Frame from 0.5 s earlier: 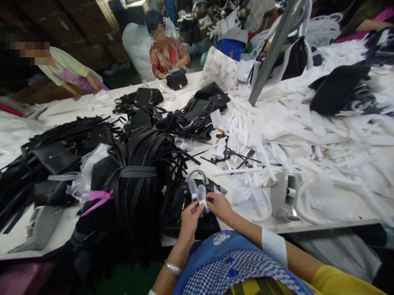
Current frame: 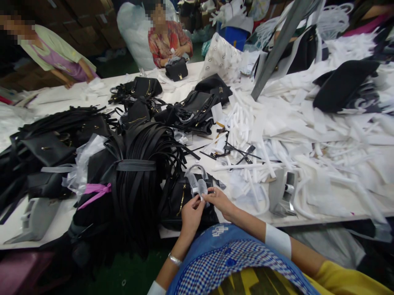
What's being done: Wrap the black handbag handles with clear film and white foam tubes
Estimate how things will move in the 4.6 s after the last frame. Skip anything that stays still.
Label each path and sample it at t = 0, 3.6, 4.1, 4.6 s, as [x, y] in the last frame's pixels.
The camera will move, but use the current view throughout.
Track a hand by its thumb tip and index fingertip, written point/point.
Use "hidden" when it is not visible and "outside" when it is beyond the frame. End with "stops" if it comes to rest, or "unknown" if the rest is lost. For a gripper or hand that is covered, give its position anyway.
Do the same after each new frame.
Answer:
black handbag with gold zipper and wrapped handles: [190, 201] hidden hidden [235, 189]
right hand: [204, 195]/[206, 193] [345, 185]/[337, 180] [389, 188]/[383, 178] [374, 169]/[359, 172]

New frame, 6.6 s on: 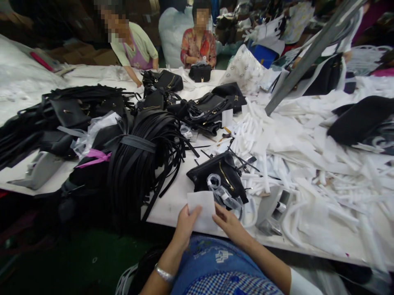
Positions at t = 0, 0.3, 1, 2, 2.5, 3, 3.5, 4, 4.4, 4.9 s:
white foam wrapping sheet: [201, 210] [214, 205] [201, 195] [197, 196] [199, 197] [198, 195] [198, 198] [197, 200] [195, 198] [194, 196]
left hand: [199, 205]/[199, 202] [195, 191]/[193, 187] [196, 192]/[194, 192] [201, 198]/[199, 195] [200, 198]/[199, 195] [198, 200]/[200, 198] [198, 199]/[199, 196] [199, 200]/[200, 201] [197, 203]/[197, 196] [192, 207]/[191, 193]
right hand: [214, 217]/[209, 208] [216, 202]/[215, 202] [201, 190]/[198, 194] [202, 197]/[200, 196] [207, 196]/[204, 199] [205, 200]/[203, 196] [205, 200]/[204, 195] [202, 201]/[201, 198] [196, 201]/[200, 201] [193, 194]/[199, 198]

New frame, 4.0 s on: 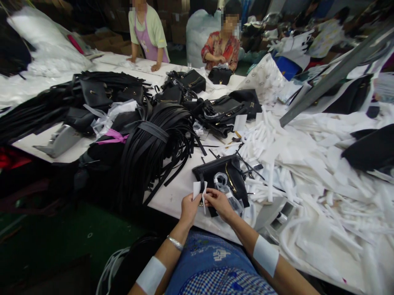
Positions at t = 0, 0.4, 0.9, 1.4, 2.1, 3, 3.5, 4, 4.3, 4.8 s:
left hand: [203, 194]/[203, 195] [201, 196]/[201, 190] [195, 199]/[195, 187] [189, 199]/[193, 185] [197, 193]/[199, 198] [200, 198]/[195, 200] [200, 198]/[197, 200] [202, 199]/[199, 201] [202, 198]/[199, 201] [197, 199]/[197, 204]
right hand: [205, 195]/[204, 192] [200, 194]/[202, 195] [198, 187]/[202, 193] [197, 186]/[197, 192] [198, 188]/[198, 197] [303, 239]/[298, 236] [292, 229]/[285, 229] [280, 250]/[273, 247] [259, 244]/[258, 248] [197, 192]/[198, 198]

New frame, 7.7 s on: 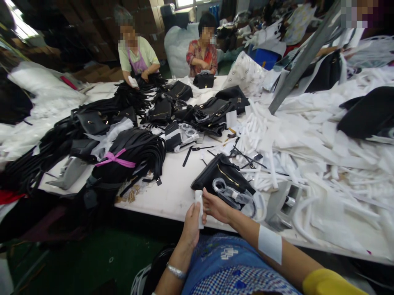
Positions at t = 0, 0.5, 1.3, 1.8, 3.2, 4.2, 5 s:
left hand: [200, 202]/[204, 205] [203, 203]/[209, 205] [195, 203]/[194, 194] [201, 212]/[206, 211] [202, 220]/[201, 222] [202, 217]/[203, 222] [200, 218]/[202, 221]
right hand: [204, 191]/[197, 197] [205, 222]/[208, 222] [204, 226]/[202, 225] [206, 220]/[203, 223] [307, 226]/[300, 225] [205, 213]/[208, 219] [204, 219]/[207, 224]

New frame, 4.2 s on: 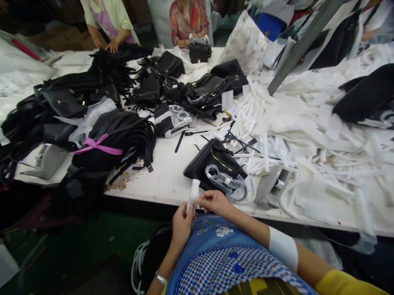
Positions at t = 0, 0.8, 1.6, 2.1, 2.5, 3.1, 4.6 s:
black handbag with gold zipper and wrapped handles: [215, 169] [214, 168] [216, 170] [216, 170] [211, 172] [203, 164] [236, 148]
white foam wrapping sheet: [193, 195] [192, 197] [195, 199] [192, 197] [197, 185] hidden hidden
left hand: [194, 204]/[196, 208] [192, 206]/[195, 207] [196, 208]/[199, 211] [193, 206]/[196, 208] [176, 195]/[173, 187] [199, 154]/[195, 150] unknown
right hand: [197, 200]/[200, 205] [196, 206]/[199, 209] [192, 207]/[190, 206] [196, 195]/[193, 201] [233, 161]/[236, 155] [215, 179]/[215, 178] [305, 168]/[307, 161]

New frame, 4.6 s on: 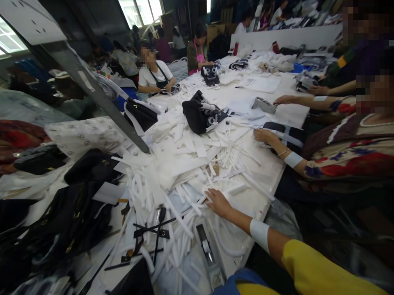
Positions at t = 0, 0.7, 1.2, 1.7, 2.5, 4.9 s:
black handbag with gold zipper and wrapped handles: [132, 283] outside outside outside outside outside
right hand: [209, 202]/[206, 192] [202, 202]/[195, 200] [176, 224]/[171, 229] [166, 226]/[168, 230] [136, 281]/[137, 287] unknown

